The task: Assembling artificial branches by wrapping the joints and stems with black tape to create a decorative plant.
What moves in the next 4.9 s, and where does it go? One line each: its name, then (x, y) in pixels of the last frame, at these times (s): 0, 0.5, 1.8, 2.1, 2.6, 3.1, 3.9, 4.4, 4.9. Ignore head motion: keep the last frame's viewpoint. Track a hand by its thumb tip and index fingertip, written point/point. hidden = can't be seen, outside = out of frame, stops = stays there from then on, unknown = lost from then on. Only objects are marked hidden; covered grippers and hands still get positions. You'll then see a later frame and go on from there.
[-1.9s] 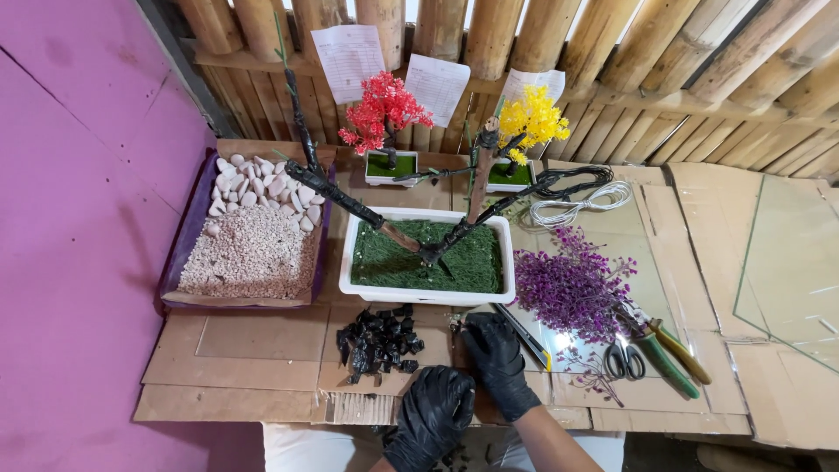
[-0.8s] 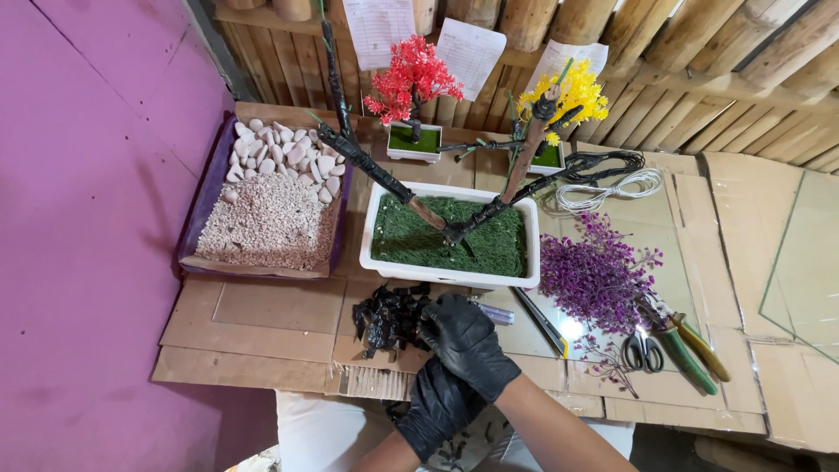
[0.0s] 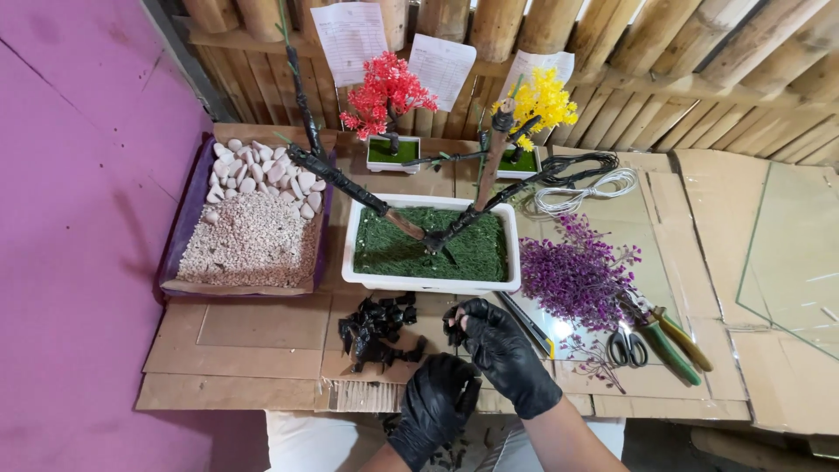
black tape strip: (454, 333) (464, 339) (473, 340) (465, 339) (469, 333) (467, 335) (468, 287) (468, 293) (470, 287)
left hand: (477, 375)/(474, 373) (465, 355)/(456, 319) (413, 327)/(417, 309) (459, 342)/(466, 335) (456, 339)/(458, 326) (461, 344)/(453, 336) (380, 310)/(375, 296) (316, 292)/(319, 283) (272, 290)/(269, 281)
right hand: (463, 323)/(455, 316) (479, 327)/(474, 325) (484, 332)/(483, 322) (475, 339)/(472, 328) (479, 355)/(483, 332) (471, 347)/(475, 343) (561, 320)/(569, 303) (632, 303)/(632, 297) (662, 292)/(662, 289)

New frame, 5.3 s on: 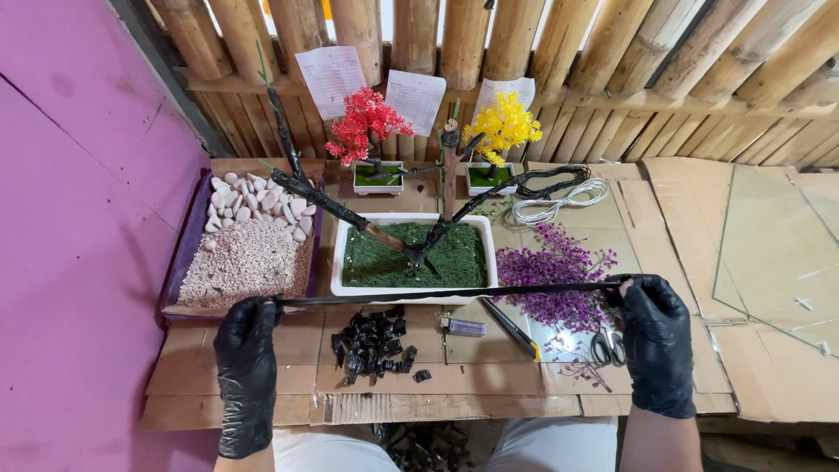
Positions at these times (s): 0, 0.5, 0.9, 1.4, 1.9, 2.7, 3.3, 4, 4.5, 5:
black tape strip: (446, 292) (505, 309) (489, 288) (546, 291) (541, 292) (545, 279) (540, 308) (476, 333) (468, 364) (466, 344)
left hand: (268, 307)/(266, 300) (273, 316)/(248, 278) (456, 296)/(496, 272) (471, 320)/(502, 322) (516, 300)/(565, 305) (450, 317)/(457, 305) (460, 318)/(466, 306) (471, 328)/(469, 290) (461, 327)/(466, 308) (456, 330)/(462, 313)
right hand: (626, 287)/(623, 287) (660, 229)/(650, 218) (634, 178)/(596, 155) (701, 146)/(688, 132) (664, 187)/(626, 156) (675, 231)/(658, 227) (647, 294)/(633, 285) (469, 348)/(472, 334) (466, 346)/(467, 324) (478, 340)/(465, 331)

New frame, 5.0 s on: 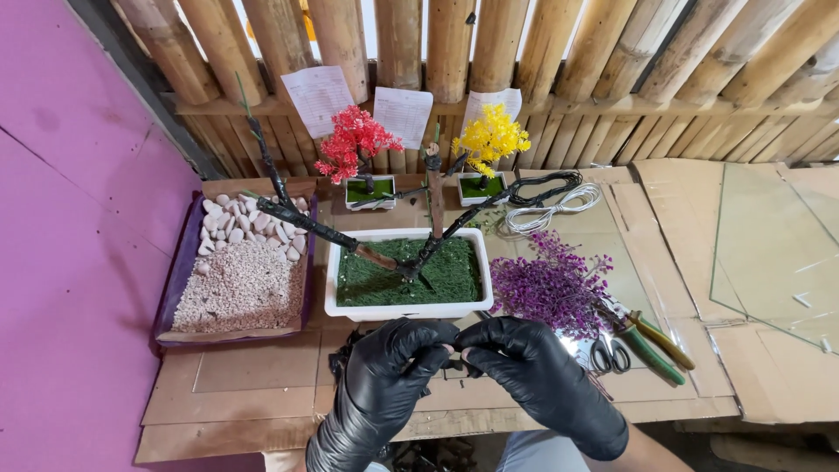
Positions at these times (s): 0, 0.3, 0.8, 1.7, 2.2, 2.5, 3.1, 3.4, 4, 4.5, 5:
black tape strip: (456, 361) (464, 370) (457, 380) (457, 353) (518, 348) (520, 351) (514, 370) (516, 370) (477, 346) (472, 327) (514, 316)
split-off black tape strip: hidden hidden hidden (408, 358) (391, 336) (390, 338) hidden hidden hidden hidden hidden
left hand: (445, 347)/(450, 330) (449, 355)/(453, 337) (451, 354)/(453, 353) (416, 308)/(421, 300) (400, 305)/(402, 294) (377, 339)/(378, 318) (352, 326)/(346, 326) (326, 330)/(309, 303) (383, 353)/(391, 323) (456, 346)/(462, 340) (435, 317)/(446, 318)
right hand: (468, 355)/(456, 347) (465, 354)/(458, 357) (471, 360)/(460, 354) (508, 318)/(508, 325) (564, 316)/(563, 312) (553, 322)/(550, 316) (537, 337)/(536, 327) (535, 336)/(535, 329) (498, 309)/(491, 314) (531, 289)/(527, 293) (614, 304)/(613, 305)

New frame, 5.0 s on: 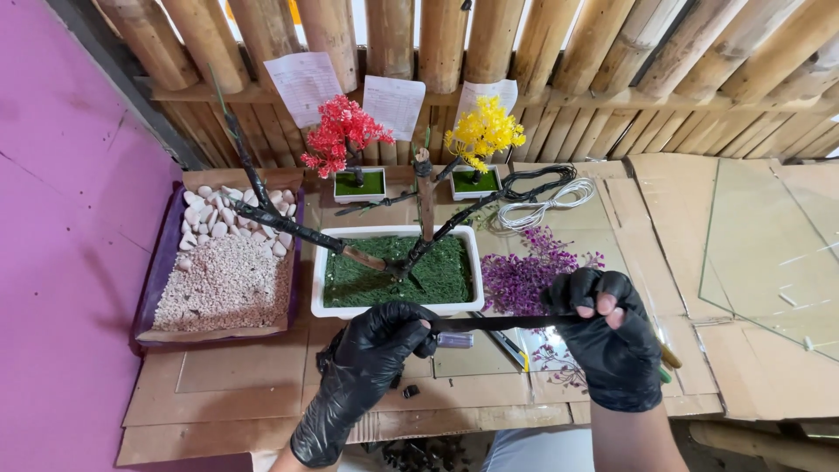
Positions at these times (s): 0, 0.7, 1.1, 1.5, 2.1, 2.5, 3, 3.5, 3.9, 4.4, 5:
black tape strip: (505, 323) (516, 284) (520, 300) (517, 305) (535, 296) (521, 297) (487, 321) (458, 351) (441, 329) (446, 329) (440, 325)
left hand: (424, 322)/(435, 322) (399, 300)/(410, 300) (505, 327)/(504, 274) (496, 325)/(500, 304) (448, 323)/(450, 309) (432, 313)/(436, 302) (437, 318)/(440, 314) (440, 327)/(444, 323) (427, 322)/(432, 318) (414, 318)/(423, 310) (415, 319)/(417, 287)
right hand: (607, 313)/(605, 315) (610, 287)/(614, 278) (531, 296)/(530, 289) (561, 285)/(559, 267) (630, 270)/(634, 262) (616, 279)/(617, 276) (604, 281)/(615, 247) (465, 311)/(431, 306) (450, 340)/(438, 318) (461, 346)/(450, 321) (460, 342)/(456, 340)

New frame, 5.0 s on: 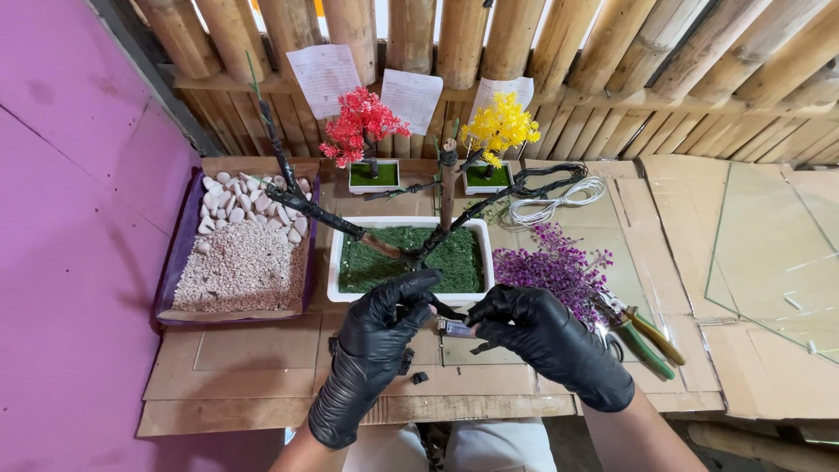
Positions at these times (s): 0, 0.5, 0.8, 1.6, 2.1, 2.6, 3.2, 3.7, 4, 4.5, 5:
black tape strip: (454, 313) (455, 311) (456, 309) (429, 316) (465, 313) (465, 325) (466, 337) (473, 343) (473, 345) (482, 359) (490, 346)
left hand: (430, 307)/(432, 276) (426, 299)/(433, 276) (417, 296)/(425, 288) (377, 308)/(385, 278) (483, 319)/(494, 293) (463, 320)/(469, 315) (457, 324)/(464, 326) (464, 332)/(470, 325) (469, 331)/(473, 323) (458, 337)/(462, 349) (465, 346)/(472, 329)
right hand: (472, 330)/(468, 328) (470, 324)/(468, 317) (476, 321)/(471, 317) (473, 321)/(467, 322) (463, 319)/(461, 319) (468, 329)/(459, 325) (466, 330)/(465, 337) (479, 332)/(476, 331) (489, 327)/(485, 332) (527, 330)/(535, 328) (505, 348)/(505, 342)

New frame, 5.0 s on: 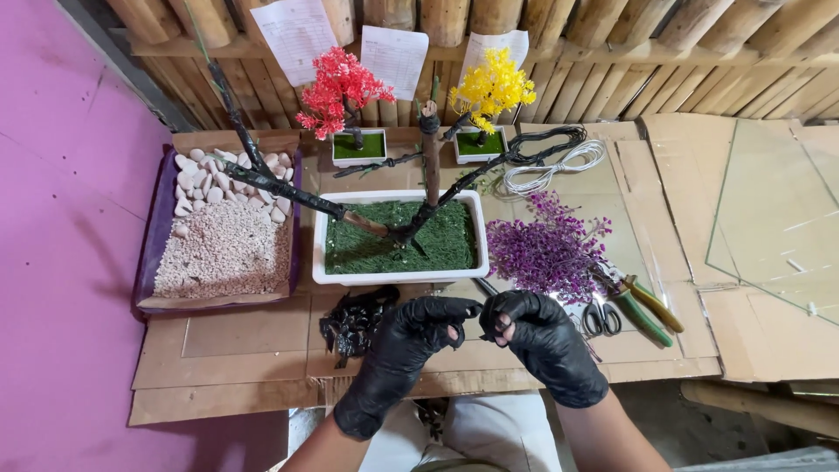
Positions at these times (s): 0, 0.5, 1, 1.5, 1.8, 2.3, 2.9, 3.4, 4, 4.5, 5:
black tape strip: (485, 328) (485, 334) (430, 333) (414, 292) (413, 293) (442, 303) (461, 324) (455, 312) (462, 305) (445, 291) (438, 288)
left hand: (459, 327)/(466, 309) (445, 313)/(450, 307) (399, 293)/(400, 283) (380, 299)/(378, 286) (368, 309)/(360, 290) (375, 297)/(378, 291) (454, 334)/(464, 333) (407, 308)/(419, 303) (415, 291)/(418, 284) (438, 288)/(445, 288) (421, 285)/(427, 275)
right hand: (501, 330)/(501, 323) (494, 338)/(489, 336) (437, 338)/(429, 337) (421, 307)/(415, 301) (425, 305)/(417, 296) (448, 303)/(443, 294) (489, 287)/(489, 283) (504, 321)/(503, 320) (522, 317)/(513, 306) (454, 314)/(434, 269) (454, 300)/(447, 296)

